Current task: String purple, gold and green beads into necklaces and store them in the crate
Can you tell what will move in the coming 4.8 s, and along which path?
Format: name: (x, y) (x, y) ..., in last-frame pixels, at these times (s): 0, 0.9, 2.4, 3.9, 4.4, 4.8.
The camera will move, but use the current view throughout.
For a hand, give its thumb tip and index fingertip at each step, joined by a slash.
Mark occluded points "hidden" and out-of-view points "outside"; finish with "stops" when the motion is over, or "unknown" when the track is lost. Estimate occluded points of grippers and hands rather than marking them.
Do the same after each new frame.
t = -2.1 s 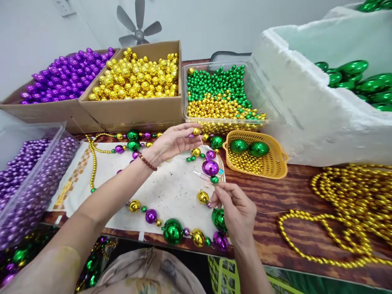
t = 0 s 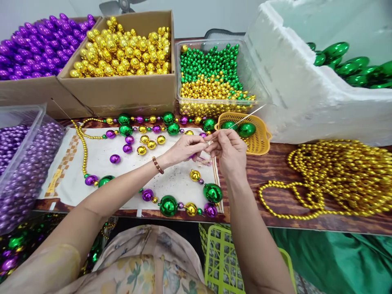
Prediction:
long beading needle: (246, 117) (280, 96) (210, 149) (188, 143) (196, 146) (208, 124)
medium purple bead: (194, 154) (185, 167) stops
large green bead: (229, 127) (229, 127) (196, 126) (174, 118) (187, 130) (212, 139)
left hand: (209, 144)/(204, 154) (197, 148)/(201, 145) (199, 123)/(195, 120) (166, 107)/(175, 109) (182, 124)/(187, 118) (177, 139)/(179, 140)
right hand: (217, 131)/(214, 136) (259, 116)/(252, 126) (216, 154)/(212, 150) (198, 159)/(195, 161) (198, 154)/(195, 156) (211, 150)/(212, 155)

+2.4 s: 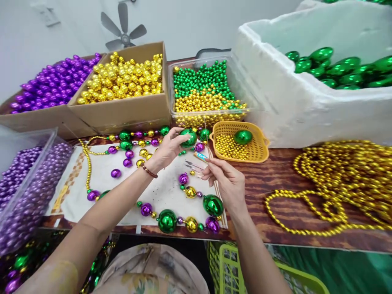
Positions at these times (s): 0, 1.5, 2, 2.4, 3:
long beading needle: (202, 159) (182, 154) (189, 157) (199, 136) (202, 136)
large green bead: (188, 138) (165, 132) (177, 143) (204, 150) (206, 151)
left hand: (189, 135)/(186, 132) (156, 124)/(166, 124) (169, 138)/(176, 132) (173, 151)/(176, 152) (179, 156)/(181, 153)
right hand: (208, 164)/(204, 160) (192, 170)/(190, 172) (191, 165)/(189, 168) (203, 160)/(205, 165) (206, 163)/(208, 168)

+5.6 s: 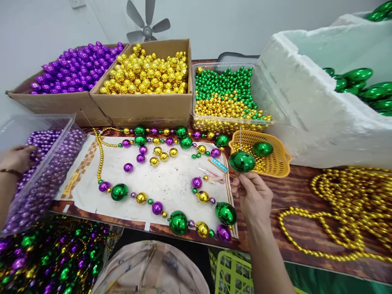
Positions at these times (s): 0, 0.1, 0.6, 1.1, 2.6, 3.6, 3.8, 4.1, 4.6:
long beading needle: (241, 145) (239, 147) (238, 147) (218, 154) (203, 153) (213, 160) (207, 160) (202, 159) (204, 157)
large green bead: (241, 162) (241, 162) (240, 163) (223, 167) (209, 166) (218, 170) (212, 171) (211, 171) (215, 170)
handful of small lilac beads: hidden (32, 140) (116, 151) (193, 161) stops
small lilac bead: hidden hidden hidden (197, 149) (203, 152) (212, 159) hidden hidden hidden
medium gold bead: (157, 150) (157, 150) (157, 150) (157, 150) (157, 150) (161, 149) (170, 140) (189, 135) (191, 134)
left hand: (45, 137)/(36, 148) (43, 123)/(38, 132) (198, 161)/(200, 161) (195, 143)/(195, 146) (207, 143)/(204, 150) (159, 152)/(165, 147) (173, 145)/(175, 137) (190, 132)/(192, 130) (189, 125)/(196, 128)
right hand: (238, 175)/(240, 178) (238, 176)/(240, 179) (237, 175)/(238, 180) (228, 180)/(227, 184) (216, 183)/(213, 182) (220, 179)/(221, 183) (217, 180)/(217, 184) (218, 180)/(218, 185) (222, 181)/(220, 186)

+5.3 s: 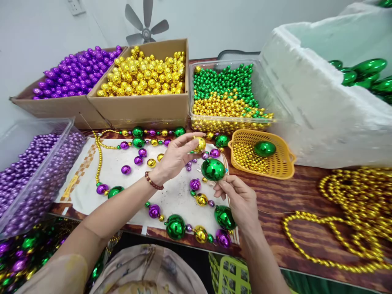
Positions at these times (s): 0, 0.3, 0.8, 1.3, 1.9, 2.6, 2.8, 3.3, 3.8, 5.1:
long beading needle: (207, 158) (212, 161) (204, 161) (234, 160) (282, 132) (298, 106) (301, 86) (167, 118) (140, 103) (123, 87)
partly strung bead necklace: (175, 227) (175, 227) (175, 227) (175, 227) (175, 227) (175, 227) (175, 227) (175, 227) (175, 227) (174, 216)
large green bead: (213, 170) (217, 172) (209, 171) (210, 176) (213, 178) (202, 171) (194, 174) (165, 184) (165, 187) (181, 203)
small lilac bead: hidden hidden (201, 157) hidden hidden hidden hidden hidden hidden (170, 204)
medium gold bead: (200, 145) (206, 148) (197, 148) (215, 153) hidden hidden hidden hidden (158, 175) (168, 195)
left hand: (201, 138)/(204, 135) (208, 141)/(212, 138) (196, 138)/(200, 140) (217, 143)/(221, 148) (235, 156)/(238, 163) (234, 151)/(231, 159) (224, 155)/(225, 160) (169, 168)/(173, 166) (165, 176)/(168, 176) (87, 114)/(87, 117)
right hand: (219, 180)/(217, 187) (220, 183)/(222, 187) (215, 182)/(216, 185) (232, 160)/(230, 162) (271, 127)/(265, 137) (256, 127)/(249, 136) (270, 116)/(263, 128) (165, 144)/(169, 149) (140, 124)/(161, 139) (129, 120)/(145, 130)

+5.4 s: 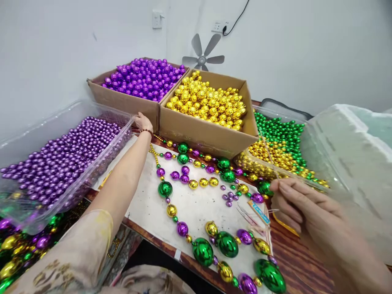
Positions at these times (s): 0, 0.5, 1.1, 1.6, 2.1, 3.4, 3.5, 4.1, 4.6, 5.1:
long beading needle: (272, 160) (269, 162) (327, 175) outside hidden (327, 179) (331, 176) (267, 236) (255, 246) (256, 242)
partly strung bead necklace: (203, 252) (202, 251) (194, 241) (209, 264) (213, 267) (203, 253) stops
large green bead: (226, 243) (226, 243) (226, 243) (230, 246) (243, 239) (249, 236) stops
medium gold bead: (211, 229) (211, 229) (211, 229) (220, 229) (225, 219) (219, 216) stops
left hand: (139, 112)/(143, 115) (104, 145)/(100, 153) (131, 161)/(126, 160) (235, 247)/(235, 236) (238, 237)/(235, 218) (213, 210)/(211, 214) (207, 207)/(207, 208) (219, 193)/(220, 193) (188, 169)/(190, 170) (193, 181)/(193, 172)
right hand: (274, 182)/(271, 188) (269, 184)/(269, 191) (301, 200)/(302, 200) outside unknown

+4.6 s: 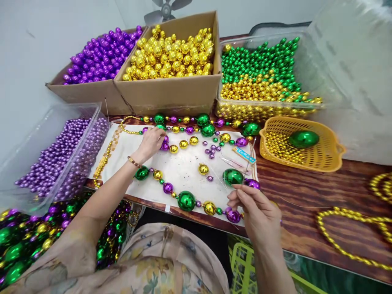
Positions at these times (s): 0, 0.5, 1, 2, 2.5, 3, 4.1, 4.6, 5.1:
long beading needle: (225, 181) (226, 177) (204, 162) (245, 169) (229, 164) (214, 163) (218, 158) (204, 161) (205, 160)
medium purple bead: (164, 145) (163, 141) (190, 145) (198, 142) (201, 141) (187, 144) (197, 143) (193, 133) (195, 133)
small green bead: hidden hidden hidden hidden (216, 134) (200, 135) (215, 150) (212, 178) (213, 177)
left hand: (164, 136)/(167, 137) (168, 145)/(167, 137) (192, 143)/(194, 135) (224, 142)/(223, 144) (218, 130)/(220, 133) (200, 130)/(203, 136) (198, 133)/(210, 136) (192, 123)/(196, 129) (191, 124)/(196, 128)
right hand: (236, 190)/(234, 186) (236, 189)/(233, 185) (216, 190)/(209, 187) (245, 191)/(237, 188) (235, 187)/(227, 184) (225, 186)/(216, 182) (224, 183)/(217, 181) (215, 186)/(209, 187) (216, 186)/(210, 185)

